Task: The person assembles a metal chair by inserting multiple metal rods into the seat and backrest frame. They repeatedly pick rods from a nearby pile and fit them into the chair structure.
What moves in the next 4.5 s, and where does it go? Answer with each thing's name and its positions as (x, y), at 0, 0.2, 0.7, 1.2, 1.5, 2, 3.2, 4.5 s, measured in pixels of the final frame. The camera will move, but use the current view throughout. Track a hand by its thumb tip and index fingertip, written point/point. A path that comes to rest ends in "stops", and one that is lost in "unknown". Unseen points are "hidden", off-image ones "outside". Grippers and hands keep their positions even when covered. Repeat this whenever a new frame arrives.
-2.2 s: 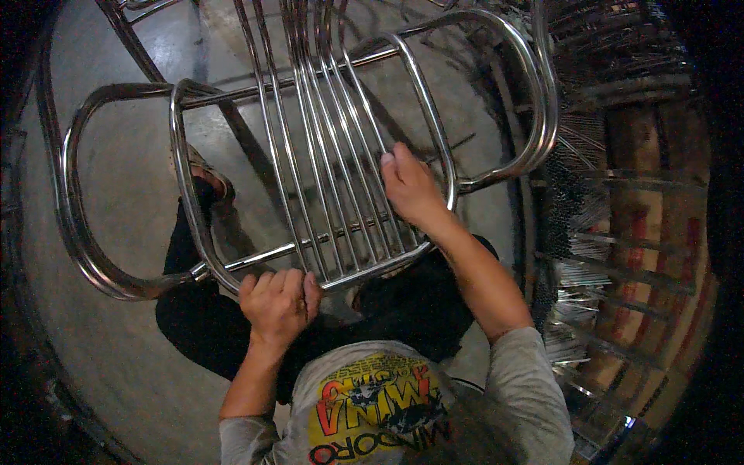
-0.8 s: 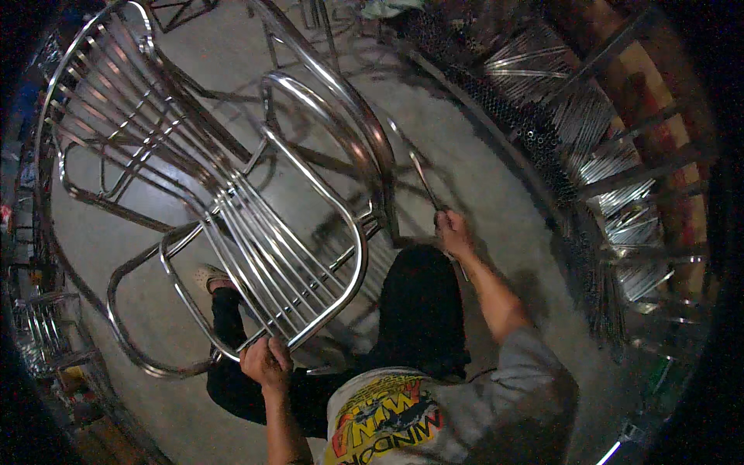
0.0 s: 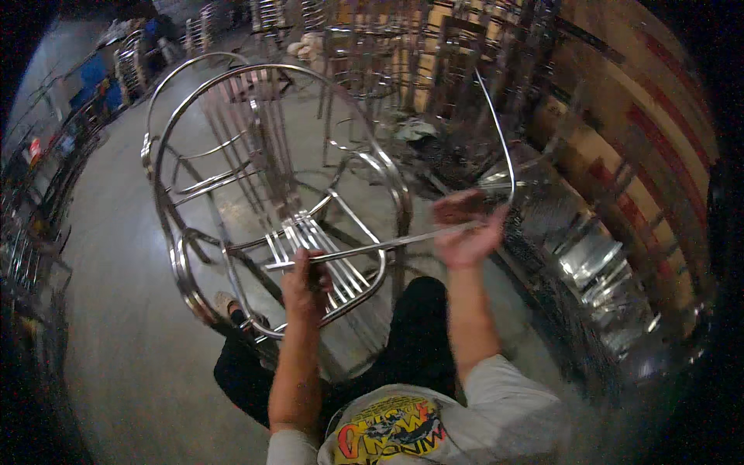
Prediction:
bent steel rod: (482, 223) (462, 249) (332, 284) (251, 279) (240, 249) (248, 239) (254, 239) (261, 232)
left hand: (297, 249)/(319, 254) (264, 247)/(282, 252) (210, 220)/(218, 218) (207, 177)/(207, 175) (207, 150)/(206, 148) (206, 142)/(207, 146) (273, 274)/(283, 280) (278, 266)/(285, 279)
right hand: (509, 206)/(479, 192) (529, 216)/(494, 205) (428, 280)/(423, 276) (340, 350)/(325, 352) (314, 319)/(302, 319) (312, 311)/(304, 309) (317, 307)/(304, 315) (315, 319)/(308, 316)

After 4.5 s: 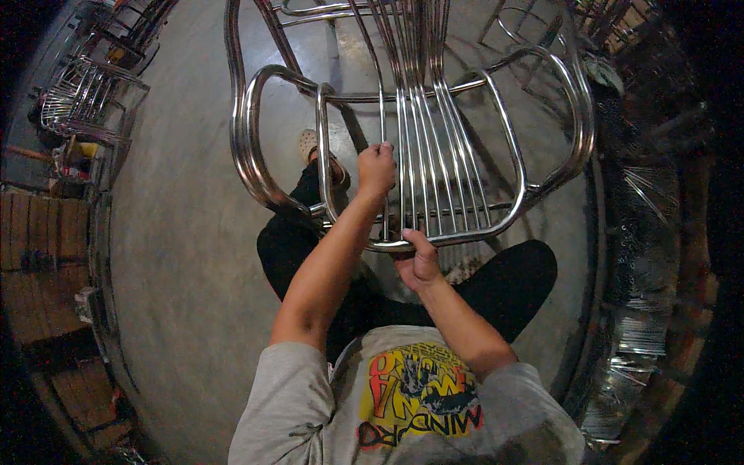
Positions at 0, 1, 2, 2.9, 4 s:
chrome tube chair frame: (413, 93) (421, 93) (419, 92) (446, 71) (446, 71)
left hand: (388, 141)/(389, 158) (383, 188)/(364, 157) (394, 198)/(385, 171) (424, 181)/(432, 155) (403, 166)/(403, 146)
right hand: (403, 232)/(397, 220) (427, 284)/(414, 268) (484, 261)/(496, 238) (570, 409)/(571, 412) (582, 420)/(580, 421)

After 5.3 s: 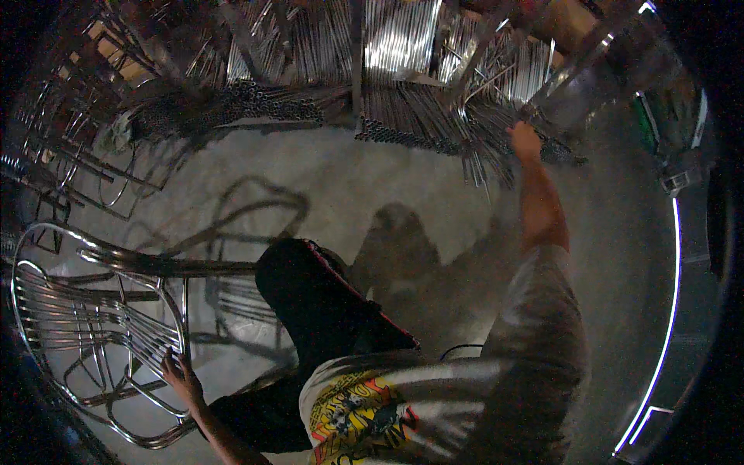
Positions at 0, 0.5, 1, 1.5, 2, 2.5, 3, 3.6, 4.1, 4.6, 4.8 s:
bent steel rod: hidden (479, 164) (514, 150) (550, 107) (644, 63) hidden hidden (21, 296) (44, 250) (45, 214) (39, 225)
bent steel rod: hidden hidden hidden hidden hidden hidden hidden (467, 107) (456, 98) (512, 68) (555, 68)
left hand: (180, 356)/(169, 349) (176, 360)/(164, 353) (173, 361)/(163, 355) (180, 356)/(166, 350) (176, 345)/(157, 340) (152, 392)/(160, 352) (142, 362)/(137, 357) (128, 353)/(135, 342) (137, 339)/(136, 339) (140, 336)/(149, 331) (144, 345)/(154, 339)
right hand: (509, 129)/(517, 130) (487, 197)/(485, 201) (535, 150)/(525, 148) (549, 104)/(548, 110) (622, 89)/(630, 69) (299, 351)/(271, 331) (499, 173)/(490, 177) (465, 107)/(472, 112) (467, 114)/(470, 116) (515, 80)/(524, 80) (555, 84)/(562, 83)

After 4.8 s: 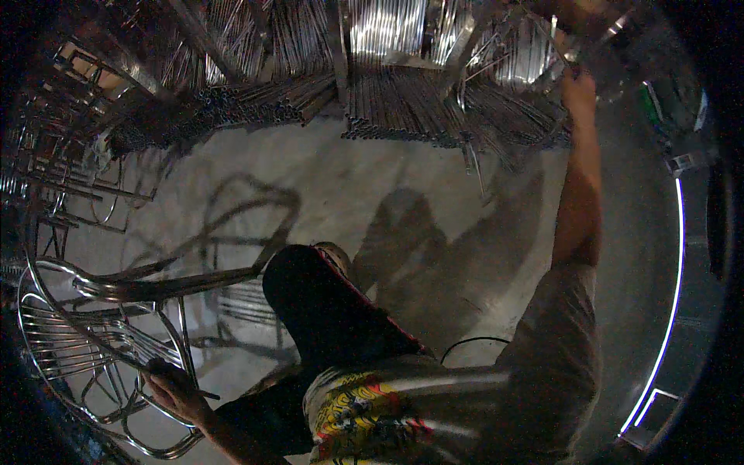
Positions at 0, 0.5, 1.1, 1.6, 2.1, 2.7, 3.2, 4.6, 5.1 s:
bent steel rod: (34, 277) (151, 218) (198, 189) (257, 273) (165, 287) (174, 295) (170, 346) (118, 310) (115, 319)
bent steel rod: (560, 49) (288, 124) (317, 201) (370, 201) stops
left hand: (150, 373)/(159, 364) (210, 383)/(218, 376) (235, 364)/(239, 366) (246, 377)/(233, 371) (154, 380)/(142, 377) (162, 375)/(151, 373) (97, 344)/(80, 332) (101, 316)/(84, 316) (193, 381)/(191, 383)
right hand: (561, 67)/(568, 66) (473, 253)/(475, 225) (348, 206)/(352, 196) (239, 168)/(232, 181) (116, 195)/(120, 203) (121, 195)/(125, 221) (278, 369)/(274, 344) (165, 323)/(170, 320) (154, 319)/(160, 305)

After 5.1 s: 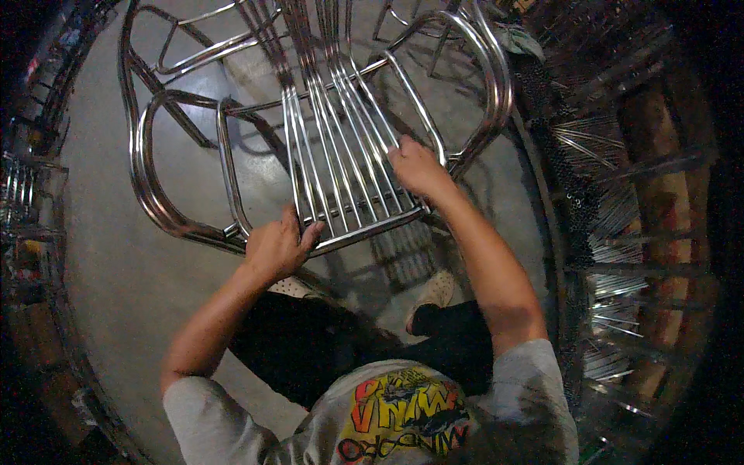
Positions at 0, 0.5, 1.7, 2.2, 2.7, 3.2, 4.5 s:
chrome tube chair frame: (316, 84) (303, 95) (308, 88) (315, 88) (306, 85) stops
bent steel rod: (353, 67) (337, 68) (343, 74) hidden hidden hidden hidden
bent steel rod: (475, 293) (475, 293) (475, 293) (475, 293) (508, 255) (670, 153) (347, 158)
left hand: (318, 227)/(289, 208) (322, 240)/(292, 229) (300, 229)/(263, 193) (284, 214)/(263, 179) (288, 208)/(266, 173) (297, 188)/(275, 148) (361, 232)/(372, 206)
right hand: (391, 148)/(400, 149) (384, 135)/(397, 131) (522, 239)/(523, 231) (460, 340)/(460, 342) (495, 305)/(491, 308) (645, 212)/(640, 211) (464, 329)/(458, 336)

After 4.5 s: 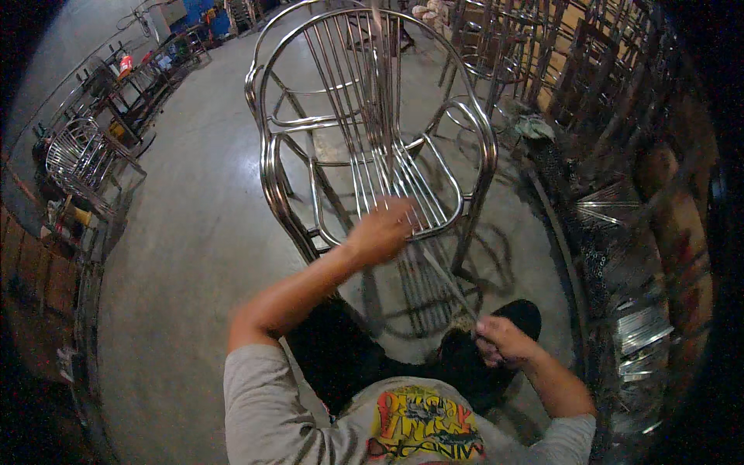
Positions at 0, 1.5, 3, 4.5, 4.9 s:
chrome tube chair frame: (374, 157) (374, 157) (391, 198) stops
bent steel rod: (401, 215) (323, 224) (343, 216) (354, 210) (349, 211)
left hand: (406, 244)/(415, 226) (294, 118)/(296, 107) (308, 130)/(303, 139) (378, 253)/(381, 257) (383, 268)/(381, 269)
right hand: (479, 327)/(475, 338) (433, 335)/(431, 343) (399, 305)/(399, 315) (423, 318)/(409, 315) (423, 318)/(410, 314)

